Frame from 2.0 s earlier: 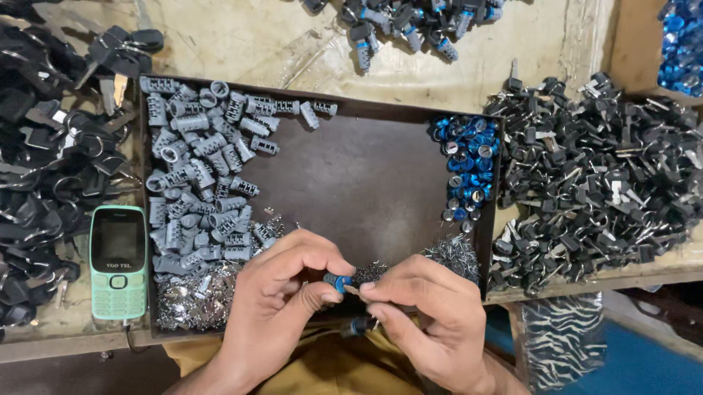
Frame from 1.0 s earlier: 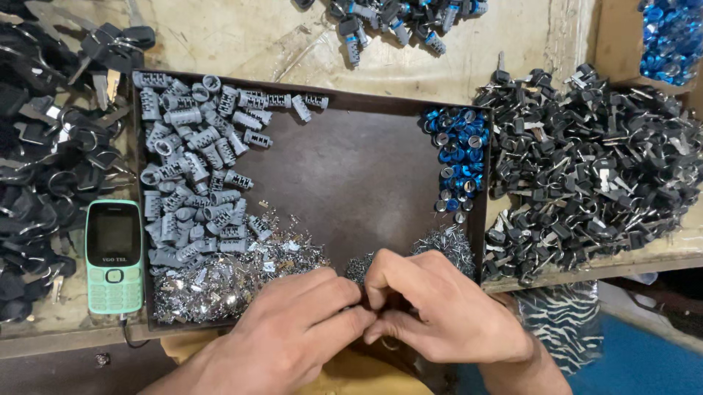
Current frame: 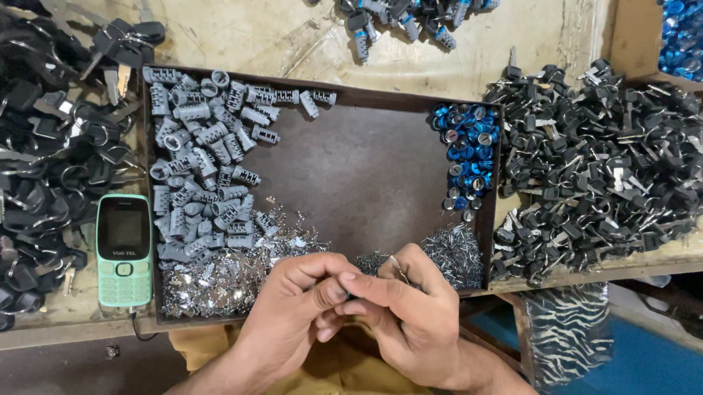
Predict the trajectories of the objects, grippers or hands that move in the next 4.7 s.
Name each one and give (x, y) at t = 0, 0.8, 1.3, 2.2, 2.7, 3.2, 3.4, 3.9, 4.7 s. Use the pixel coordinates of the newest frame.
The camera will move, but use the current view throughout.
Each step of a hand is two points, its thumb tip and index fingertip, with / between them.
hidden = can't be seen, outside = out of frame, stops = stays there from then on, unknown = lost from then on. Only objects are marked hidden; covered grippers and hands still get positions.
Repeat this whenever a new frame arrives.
pair of black keys on a ring with a lock cylinder: (387, 279) (363, 305) (495, 64) hidden hidden hidden hidden hidden hidden
grey lock cylinder with blue cap: (345, 294) (417, 150) (485, 16) hidden hidden hidden hidden hidden hidden
tiny metal lock part: hidden hidden hidden hidden (350, 328) hidden hidden hidden (376, 300)
left hand: (342, 278)/(352, 289) (358, 312)/(352, 291) (333, 305)/(322, 276) (320, 290)/(302, 273) (337, 332)/(340, 328) (359, 333)/(356, 330) (337, 312)/(336, 308) (333, 308)/(327, 310) (364, 299)/(360, 307)
right hand: (343, 306)/(351, 275) (368, 310)/(359, 271) (487, 118)/(584, 11) (337, 272)/(319, 260) (346, 343)/(353, 336) (374, 342)/(390, 310) (420, 266)/(400, 252) (399, 234)/(401, 226) (380, 298)/(387, 295)

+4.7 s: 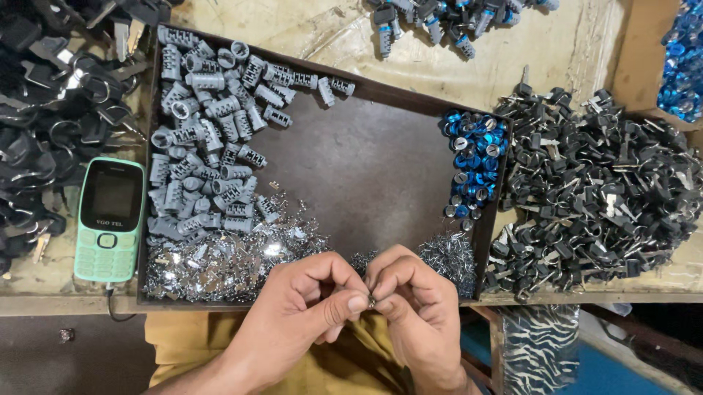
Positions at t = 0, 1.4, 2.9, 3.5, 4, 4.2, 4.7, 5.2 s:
grey slotted lock cylinder: (253, 158) (253, 158) (253, 158) (320, 174) (364, 291) (365, 297) (363, 305) (361, 285)
left hand: (360, 298)/(354, 306) (334, 298)/(333, 295) (343, 283)/(338, 287) (316, 280)/(308, 284) (347, 289)/(339, 295) (351, 299)/(337, 299) (354, 307)/(335, 303) (356, 302)/(352, 285)
right hand: (375, 299)/(382, 296) (464, 284)/(470, 278) (398, 239)/(412, 231) (338, 190)/(320, 154) (363, 291)/(367, 272) (367, 291)/(368, 274) (376, 308)/(369, 287) (344, 299)/(374, 276)

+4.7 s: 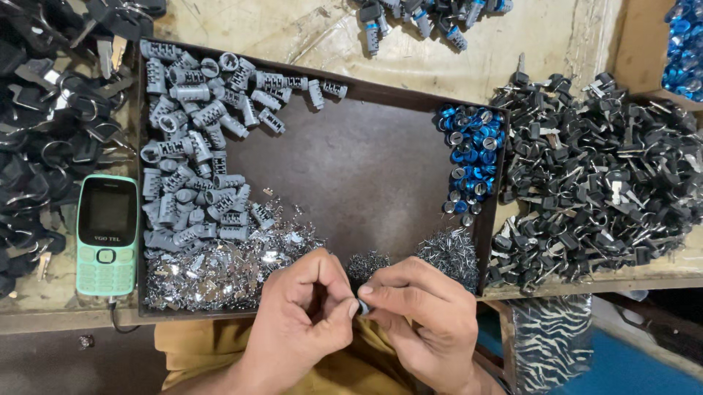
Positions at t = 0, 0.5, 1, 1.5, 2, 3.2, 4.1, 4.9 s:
grey slotted lock cylinder: (362, 306) (359, 286) (359, 291) (359, 296) (359, 295) (339, 291) (361, 299) (347, 112)
blue lock cap: hidden hidden hidden (370, 287) (368, 289) (346, 291) (367, 299) (356, 120)
pair of black keys on a ring: hidden hidden hidden hidden hidden (564, 215) (380, 306) (375, 142)
left hand: (355, 308)/(335, 305) (355, 303)/(351, 287) (326, 307)/(331, 294) (355, 307)/(351, 300) (353, 305)/(345, 299) (332, 298)/(341, 282) (340, 301)/(359, 282) (267, 274)/(261, 263)
right hand: (376, 308)/(368, 289) (344, 301)/(372, 277) (478, 158)/(476, 152) (371, 295)/(373, 274) (369, 303)/(375, 278) (563, 218)/(567, 207) (374, 305)/(393, 292) (316, 220)/(308, 207)

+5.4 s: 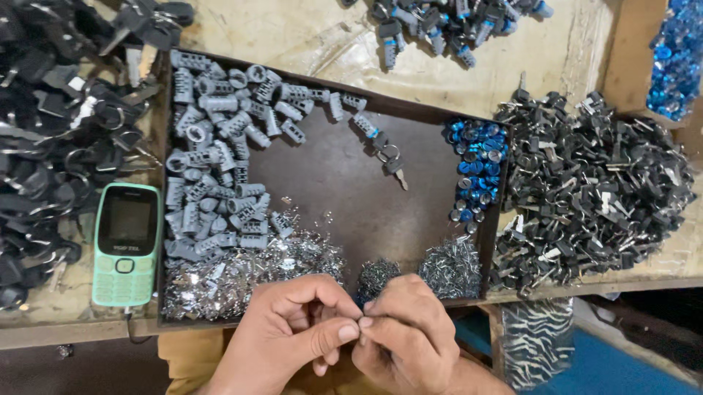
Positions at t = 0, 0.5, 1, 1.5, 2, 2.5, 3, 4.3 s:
tiny metal lock part: (359, 321) hidden hidden hidden hidden (387, 300) (382, 298) (396, 302)
left hand: (351, 322)/(354, 320) (372, 339)/(367, 335) (341, 311)/(338, 308) (339, 308)/(329, 309) (364, 309)/(356, 312) (377, 303)/(375, 310) (376, 302)/(371, 307) (386, 295)/(386, 301)
right hand: (355, 317)/(370, 316) (373, 337)/(389, 336) (404, 271)/(383, 261) (418, 246)/(421, 236) (420, 253)/(427, 246) (394, 303)/(403, 294) (390, 298)/(393, 287) (398, 303)/(411, 300)

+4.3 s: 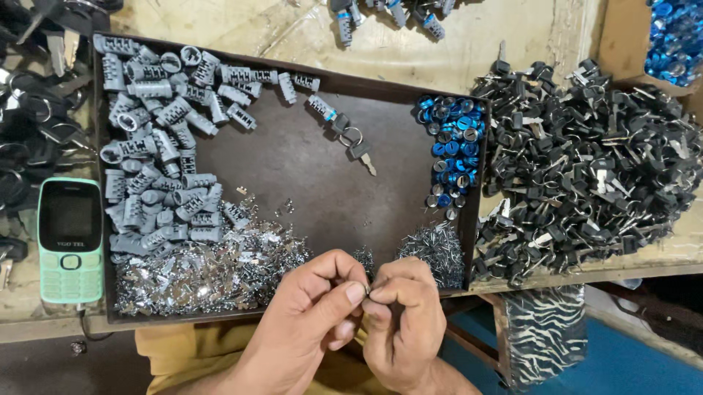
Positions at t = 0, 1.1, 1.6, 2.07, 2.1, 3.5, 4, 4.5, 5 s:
grey slotted lock cylinder: (242, 117) (242, 117) (242, 117) (242, 117) (242, 117) (327, 282) (335, 274) hidden hidden
blue lock cap: hidden hidden hidden hidden hidden hidden hidden (441, 153) (352, 278)
tiny metal lock part: (367, 293) (367, 293) (347, 279) hidden hidden hidden hidden hidden hidden
left hand: (358, 286)/(358, 293) (361, 292)/(358, 298) (339, 276)/(338, 282) (306, 264)/(303, 269) (303, 264)/(299, 269) (317, 288)/(300, 289) (329, 277)/(323, 280) (303, 278)/(297, 274) (342, 291)/(335, 281)
right hand: (367, 294)/(381, 291) (364, 298)/(382, 291) (355, 281)/(365, 272) (327, 158)/(333, 138) (313, 146)/(318, 121) (346, 268)/(321, 258) (353, 273)/(341, 254) (439, 164)/(448, 147) (364, 286)/(350, 263)

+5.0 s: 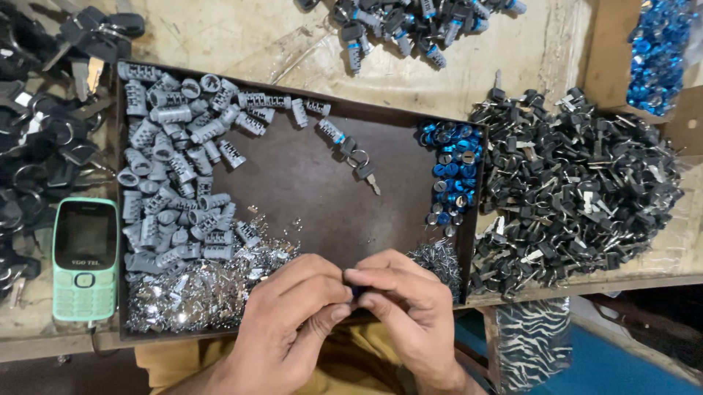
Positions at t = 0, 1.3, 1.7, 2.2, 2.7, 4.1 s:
grey slotted lock cylinder: hidden (360, 161) (332, 311) hidden hidden hidden
pair of black keys on a ring: hidden (381, 193) (358, 309) (366, 322) hidden hidden
blue lock cap: (356, 294) (307, 272) (322, 283) hidden hidden hidden
left hand: (347, 307)/(342, 298) (302, 281)/(305, 265) (317, 289)/(321, 277) (331, 325)/(350, 303) (145, 310)/(106, 296) (82, 293)/(58, 281)
right hand: (366, 301)/(354, 278) (380, 201)/(381, 180) (361, 313)/(380, 275) (363, 323)/(376, 297) (520, 187)/(647, 133) outside

